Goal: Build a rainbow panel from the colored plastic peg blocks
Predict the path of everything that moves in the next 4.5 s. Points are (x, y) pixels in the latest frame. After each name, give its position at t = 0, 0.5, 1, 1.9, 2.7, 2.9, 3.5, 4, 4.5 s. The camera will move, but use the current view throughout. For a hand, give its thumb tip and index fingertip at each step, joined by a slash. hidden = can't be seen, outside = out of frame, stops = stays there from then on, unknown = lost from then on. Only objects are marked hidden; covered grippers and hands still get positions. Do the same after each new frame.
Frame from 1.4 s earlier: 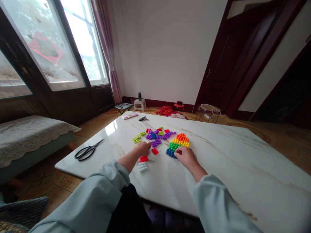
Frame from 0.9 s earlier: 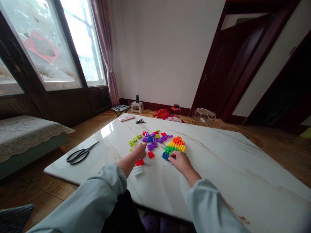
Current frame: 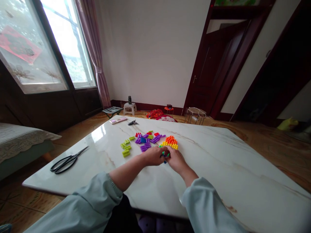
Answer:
blue peg block: (165, 159) (180, 162) (174, 161) hidden (173, 160) stops
blue peg block: hidden hidden hidden (165, 152) (179, 160) stops
blue peg block: (143, 140) (143, 140) (143, 140) (143, 140) (143, 140) (143, 140) (153, 143) (163, 146) (171, 151)
left hand: (163, 158)/(167, 155) (156, 156)/(159, 155) (158, 155)/(159, 154) (165, 146)/(166, 153) (156, 150)/(156, 149) (147, 148)/(149, 145) (145, 149)/(147, 146) (162, 149)/(163, 144) (165, 153)/(169, 147)
right hand: (165, 158)/(162, 149) (183, 164)/(181, 161) (179, 161)/(176, 158) (164, 153)/(163, 151) (184, 162)/(180, 158) (182, 156)/(180, 152) (167, 156)/(165, 153) (165, 150)/(165, 144) (173, 153)/(174, 151)

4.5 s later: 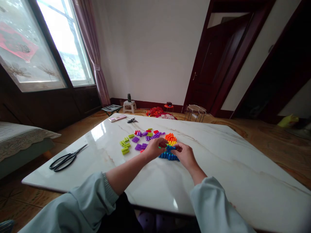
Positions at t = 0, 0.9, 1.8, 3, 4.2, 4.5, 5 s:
blue peg block: (170, 148) (176, 160) hidden (156, 157) (155, 153) hidden hidden
purple peg block: (145, 145) (145, 145) (145, 145) hidden hidden (152, 141) (164, 142)
purple peg block: (138, 148) (138, 148) (138, 148) hidden hidden (149, 145) (158, 144)
left hand: (164, 150)/(168, 144) (165, 170)/(171, 164) (167, 172)/(173, 166) (141, 151)/(144, 146) (142, 147)/(145, 143) (151, 138)/(154, 139) (163, 148)/(163, 147)
right hand: (172, 150)/(173, 148) (180, 163)/(182, 163) (172, 168)/(174, 167) (156, 162)/(153, 155) (159, 149)/(158, 148) (158, 141)/(159, 138) (162, 143)/(164, 141)

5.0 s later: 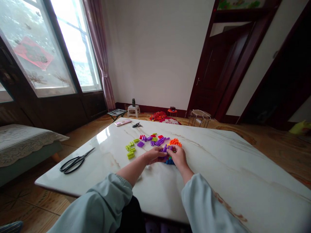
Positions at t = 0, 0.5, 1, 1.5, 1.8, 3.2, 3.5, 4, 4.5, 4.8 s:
purple peg block: (170, 148) (176, 148) (167, 164) stops
purple peg block: (164, 150) (157, 151) (161, 161) stops
left hand: (169, 153)/(168, 152) (161, 155)/(161, 151) (157, 163)/(159, 160) (159, 164)/(160, 161) (159, 164)/(160, 161) (158, 145)/(163, 137) (161, 146)/(166, 139) (156, 152)/(163, 148) unknown
right hand: (167, 149)/(169, 146) (175, 149)/(177, 147) (170, 165)/(169, 163) (172, 163)/(171, 161) (172, 164)/(171, 162) (174, 158)/(174, 159) (172, 159)/(172, 160) (173, 160)/(173, 161) (176, 157)/(176, 158) (172, 156)/(171, 157)

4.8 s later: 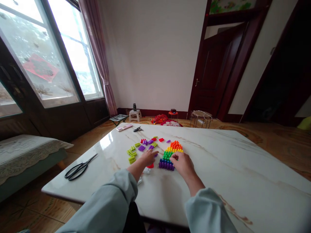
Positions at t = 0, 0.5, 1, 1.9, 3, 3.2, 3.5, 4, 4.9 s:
purple peg block: hidden (155, 147) (168, 152) (184, 158) (176, 168) stops
left hand: (154, 160)/(157, 152) (159, 147)/(158, 146) (171, 152)/(167, 153) (167, 153)/(168, 152) (164, 154)/(165, 153) (163, 154)/(165, 153) (163, 154)/(165, 153) (152, 155)/(155, 153) (159, 148)/(159, 149)
right hand: (171, 159)/(171, 160) (168, 157)/(167, 153) (169, 154)/(168, 148) (186, 159)/(184, 157) (181, 167)/(181, 167) (181, 167)/(180, 166) (181, 166)/(181, 166) (179, 165)/(180, 164) (170, 159)/(169, 154)

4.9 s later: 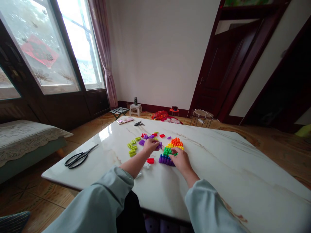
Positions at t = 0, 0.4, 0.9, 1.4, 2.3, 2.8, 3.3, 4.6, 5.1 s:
purple peg block: (160, 146) (168, 151) (176, 151) (188, 169) (182, 168) stops
left hand: (161, 144)/(160, 144) (170, 147)/(169, 151) (170, 148)/(167, 153) (161, 150)/(163, 151) (158, 150)/(159, 151) (152, 140)/(154, 136) (156, 145)/(156, 138) (164, 141)/(170, 140) (161, 149)/(163, 150)
right hand: (171, 155)/(170, 150) (170, 153)/(168, 150) (179, 151)/(178, 150) (192, 170)/(191, 168) (190, 167)/(189, 164) (169, 159)/(168, 157) (167, 164)/(166, 163) (168, 166)/(166, 164) (176, 160)/(176, 159)

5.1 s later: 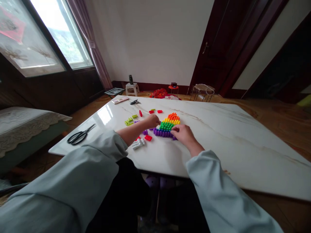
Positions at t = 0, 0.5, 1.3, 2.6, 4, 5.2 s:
purple peg block: (145, 132) hidden hidden (154, 131) (166, 124) (172, 131)
left hand: (157, 124)/(160, 125) (161, 129)/(160, 131) (161, 132)/(164, 133) (141, 131)/(146, 125) (167, 125)/(166, 124) (155, 128)/(155, 127)
right hand: (171, 132)/(171, 131) (180, 133)/(179, 132) (173, 135)/(173, 127) (158, 133)/(156, 132) (166, 128)/(166, 123) (170, 134)/(170, 132)

